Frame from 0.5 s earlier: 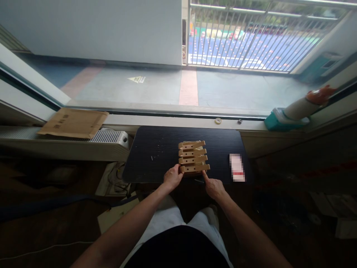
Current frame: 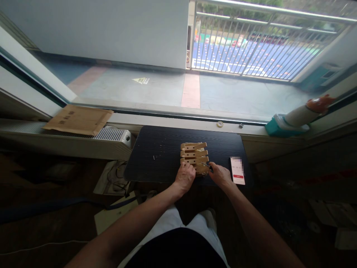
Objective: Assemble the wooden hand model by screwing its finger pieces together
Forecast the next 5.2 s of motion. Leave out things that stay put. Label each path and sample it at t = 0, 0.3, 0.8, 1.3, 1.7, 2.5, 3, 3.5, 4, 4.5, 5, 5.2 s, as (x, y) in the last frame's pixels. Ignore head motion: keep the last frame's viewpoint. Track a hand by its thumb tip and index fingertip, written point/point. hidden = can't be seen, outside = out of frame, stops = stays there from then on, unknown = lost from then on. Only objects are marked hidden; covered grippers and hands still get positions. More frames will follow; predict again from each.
left hand: (194, 172)/(194, 173) (189, 169)/(190, 172) (195, 179)/(198, 176) (193, 183)/(197, 174) (194, 186)/(198, 172) stops
right hand: (210, 170)/(209, 166) (209, 169)/(208, 167) (209, 170)/(207, 170) (203, 169)/(203, 173) (200, 168)/(199, 171) (197, 167)/(198, 167) (197, 167)/(196, 169) (199, 168)/(198, 171) (201, 168)/(201, 170) (198, 170)/(198, 173) stops

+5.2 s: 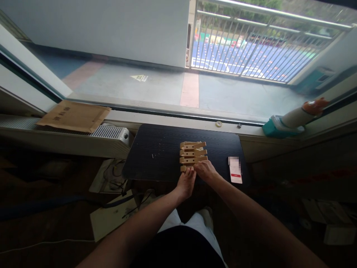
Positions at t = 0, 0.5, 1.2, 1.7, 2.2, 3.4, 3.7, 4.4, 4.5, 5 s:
right hand: (197, 169)/(197, 172) (199, 168)/(198, 170) (199, 166)/(200, 168) (198, 168)/(197, 171) (200, 168)/(199, 170) (199, 169)/(199, 172) (200, 168)/(201, 170) (202, 171)/(204, 173) (202, 172)/(203, 173) (196, 169)/(197, 172)

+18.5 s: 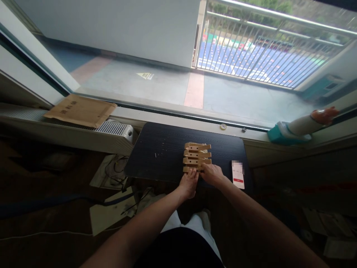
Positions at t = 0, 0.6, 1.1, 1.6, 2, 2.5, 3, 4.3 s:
left hand: (194, 191)/(198, 173) (195, 191)/(199, 173) (194, 192)/(199, 173) (194, 192)/(199, 173) (194, 192)/(199, 173) (194, 191)/(198, 173) (194, 191)/(198, 173) (190, 176)/(186, 168)
right hand: (202, 171)/(202, 170) (202, 170)/(201, 174) (204, 171)/(202, 173) (202, 170)/(203, 173) (204, 169)/(202, 171) (202, 171)/(202, 174) (201, 171)/(200, 174) (209, 172)/(207, 174)

